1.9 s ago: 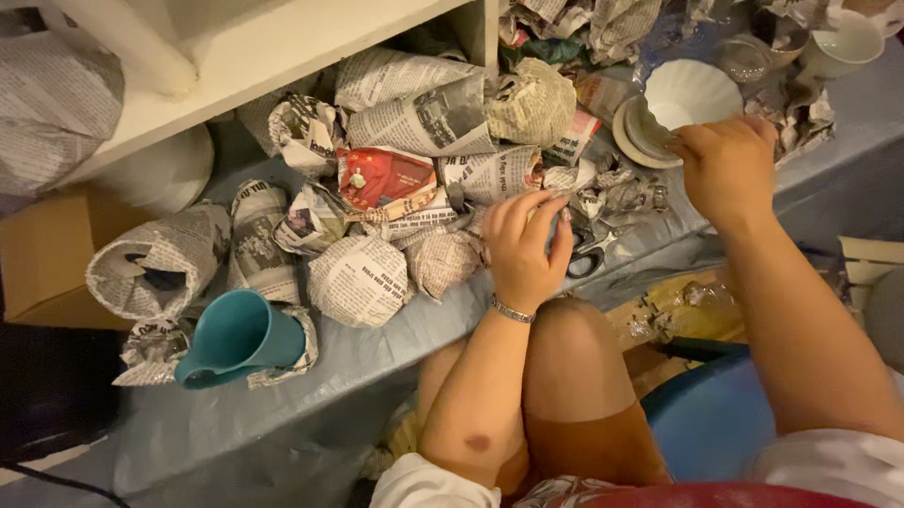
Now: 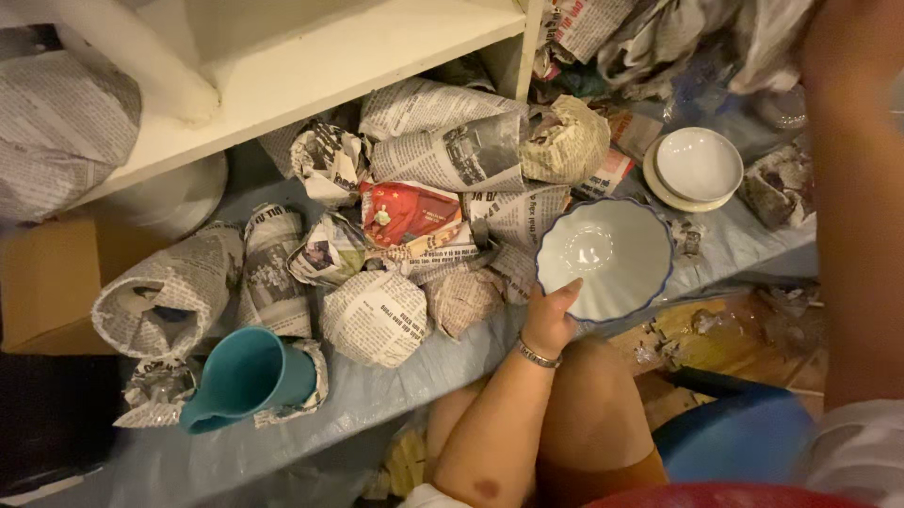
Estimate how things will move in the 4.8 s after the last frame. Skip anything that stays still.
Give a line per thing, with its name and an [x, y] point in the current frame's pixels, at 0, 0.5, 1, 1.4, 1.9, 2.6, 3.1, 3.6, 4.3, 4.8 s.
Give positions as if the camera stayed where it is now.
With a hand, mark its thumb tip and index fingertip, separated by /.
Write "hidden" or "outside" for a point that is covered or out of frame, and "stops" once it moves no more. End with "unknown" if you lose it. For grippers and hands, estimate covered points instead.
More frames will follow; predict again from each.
white fluted bowl with blue rim: [605, 258] [612, 274] [664, 84] [628, 10] [651, 58] [651, 58] [651, 58] [651, 58] hidden hidden
newspaper sheet with red masthead and photos: hidden hidden [865, 106] [786, 109] [741, 210] [712, 318] [710, 308] [678, 346] [604, 362] [596, 301]
small crumpled newspaper piece: hidden hidden hidden hidden hidden [479, 292] [356, 86] hidden hidden hidden
left hand: [575, 293]/[587, 257] [572, 287]/[565, 234] [626, 78]/[617, 62] outside [614, 103]/[586, 53] [456, 326]/[473, 318] [349, 123]/[342, 82] [517, 220]/[477, 163] [548, 340]/[545, 319] [513, 339]/[511, 315]

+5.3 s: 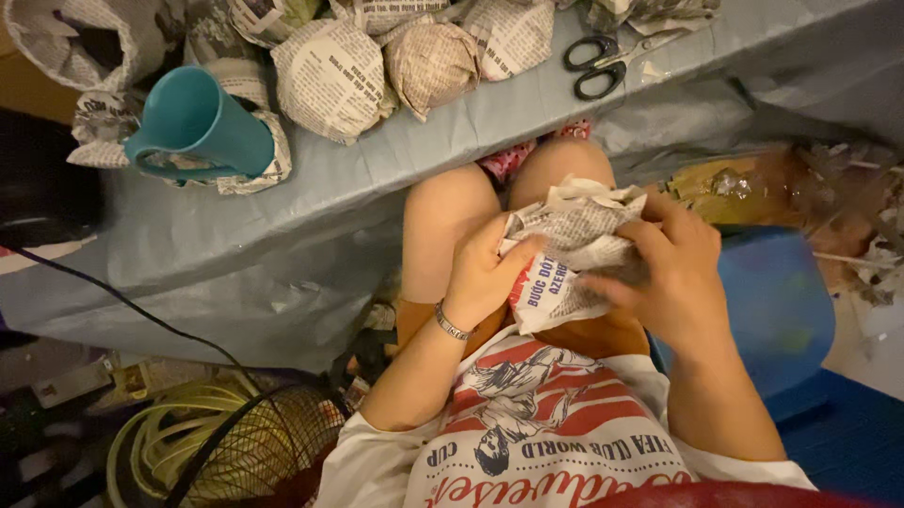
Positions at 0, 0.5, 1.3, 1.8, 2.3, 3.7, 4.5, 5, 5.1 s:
newspaper sheet with red masthead and photos: [572, 251] [622, 215] [618, 247] [603, 280] [597, 285] [600, 275] [558, 288] [564, 269] [577, 238]
left hand: [537, 245]/[535, 217] [525, 246]/[518, 215] [523, 268]/[525, 267] [538, 232]/[529, 228] [557, 263]/[551, 251] [478, 184]/[468, 208] [395, 192]/[412, 203] [429, 217]/[386, 178] [448, 239]/[396, 202]
right hand: [596, 282]/[620, 235] [713, 202]/[709, 202] [686, 216]/[746, 186] [705, 324]/[705, 209] [605, 303]/[624, 262] [767, 201]/[739, 212] [645, 298]/[638, 275] [676, 300]/[663, 259] [689, 265]/[673, 232]

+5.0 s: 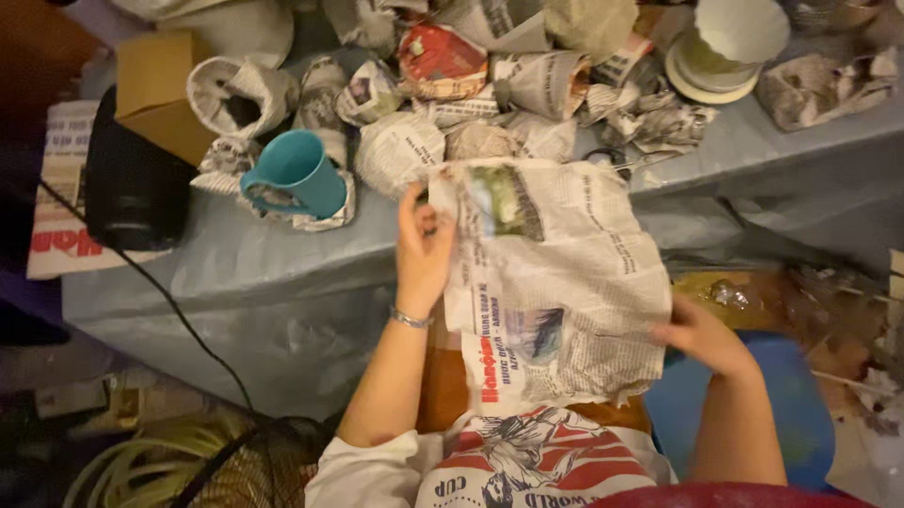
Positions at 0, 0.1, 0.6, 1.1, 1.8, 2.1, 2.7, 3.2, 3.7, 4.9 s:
teal mug: [297, 174] [297, 174] [297, 174] [297, 174] [288, 181] [507, 334] [543, 337] [579, 313] [599, 317] hidden
newspaper sheet with red masthead and photos: [551, 285] [564, 271] [570, 257] [584, 254] [582, 261] [587, 259] [592, 277] [618, 269] [615, 258] [599, 285]
left hand: [446, 220]/[417, 189] [458, 241]/[422, 208] [478, 284]/[464, 293] [431, 244]/[408, 232] [328, 195]/[294, 204] [485, 364]/[447, 344] [538, 362]/[516, 337] [523, 368]/[529, 360] [570, 328]/[563, 316] [522, 274]/[511, 272]
right hand: [645, 320]/[635, 291] [653, 289]/[643, 268] [653, 227]/[646, 243] [533, 366]/[510, 322] [516, 379]/[474, 359] [511, 382]/[494, 353] [545, 374]/[565, 312] [586, 341]/[602, 294] [668, 331]/[661, 302] [613, 362]/[604, 304]

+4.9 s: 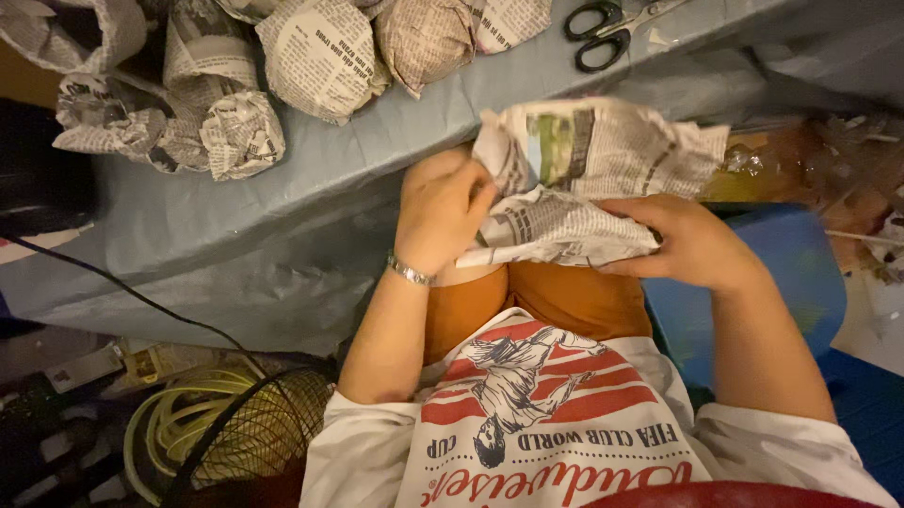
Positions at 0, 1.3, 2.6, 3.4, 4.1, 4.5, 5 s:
newspaper sheet with red masthead and photos: [593, 183] [604, 157] [666, 239] [618, 275] [607, 285] [612, 262] [595, 230]
left hand: [498, 185]/[485, 184] [497, 226]/[466, 192] [587, 291]/[587, 244] [570, 278]/[582, 278] [573, 279]/[602, 271] [583, 293]/[592, 239] [617, 281]/[593, 229]
right hand: [613, 272]/[600, 205] [618, 231]/[635, 181] [645, 251]/[667, 203] [655, 276]/[719, 243] [659, 328]/[629, 269] [619, 300]/[606, 246] [625, 252]/[629, 235]

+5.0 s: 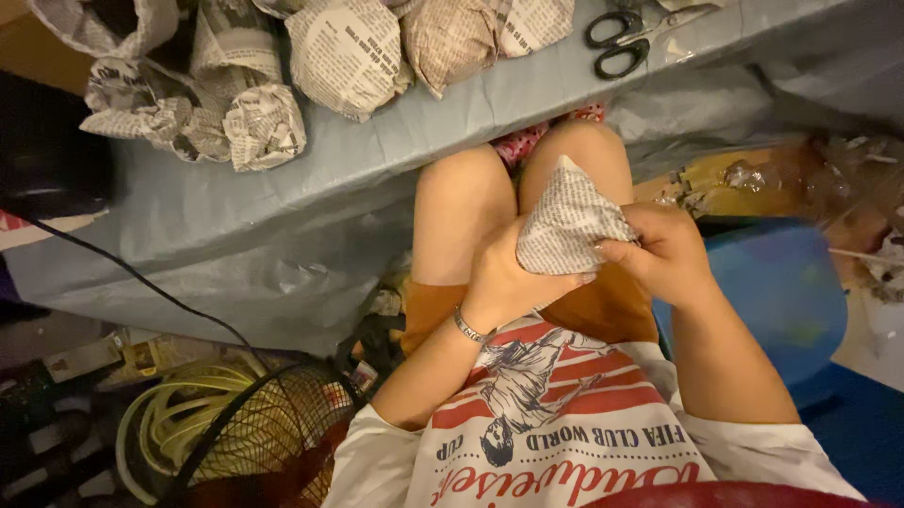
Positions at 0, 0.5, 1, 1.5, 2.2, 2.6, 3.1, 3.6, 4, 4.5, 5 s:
newspaper sheet with red masthead and photos: [569, 226] [587, 241] [598, 231] [589, 222] [603, 209] [587, 219] [536, 151] [560, 144] [497, 115] outside outside
left hand: [585, 273]/[564, 222] [544, 252]/[548, 206] [588, 314]/[570, 202] [543, 210]/[525, 181] [597, 265]/[557, 176] [576, 267]/[543, 215] [470, 198]/[497, 162] [510, 193]/[471, 157] [511, 182]/[448, 130] outside outside
right hand: [599, 248]/[604, 233] [648, 218]/[619, 180] [663, 211]/[619, 185] [641, 230]/[609, 207] [633, 212]/[612, 196] [635, 218]/[598, 203] [536, 243]/[568, 170] [532, 221]/[530, 174] [513, 191]/[515, 160] [544, 160]/[532, 130] [535, 178]/[521, 165]

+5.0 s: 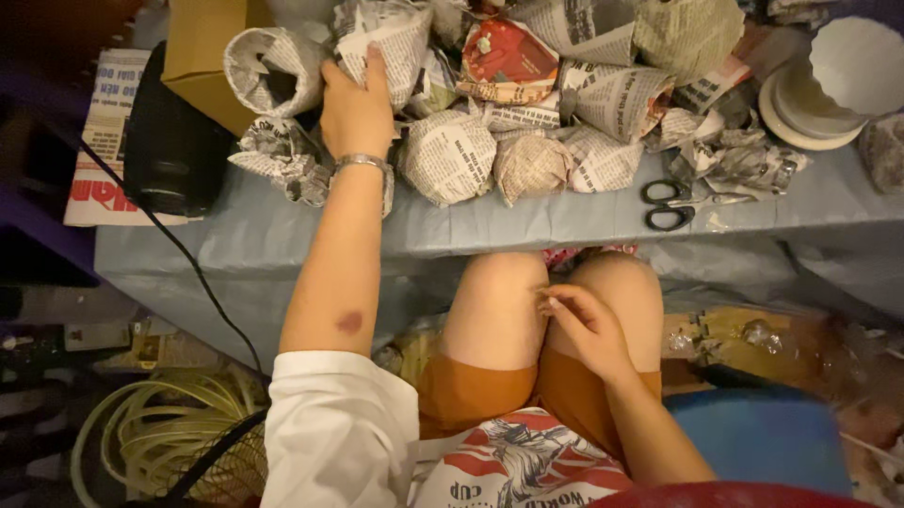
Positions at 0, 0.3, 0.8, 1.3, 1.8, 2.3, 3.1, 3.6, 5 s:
newspaper sheet with red masthead and photos: [384, 49] [372, 50] [372, 53] [363, 97] [576, 301] [610, 329] [606, 350] [628, 345] [630, 315]
left hand: [378, 43]/[333, 52] [387, 69]/[323, 38] [404, 92]/[327, 56] [366, 137]/[339, 128] [505, 323]/[511, 293] [556, 335]/[551, 315] [575, 394]/[574, 336] [556, 344]/[577, 331] [584, 364]/[589, 368]
right hand: [551, 302]/[542, 288] [539, 316]/[532, 302] [532, 315]/[525, 301] [557, 316]/[558, 294] [572, 353]/[632, 248] [586, 356]/[665, 311] [605, 402]/[627, 328] [633, 392]/[653, 320] [645, 346]/[605, 306]

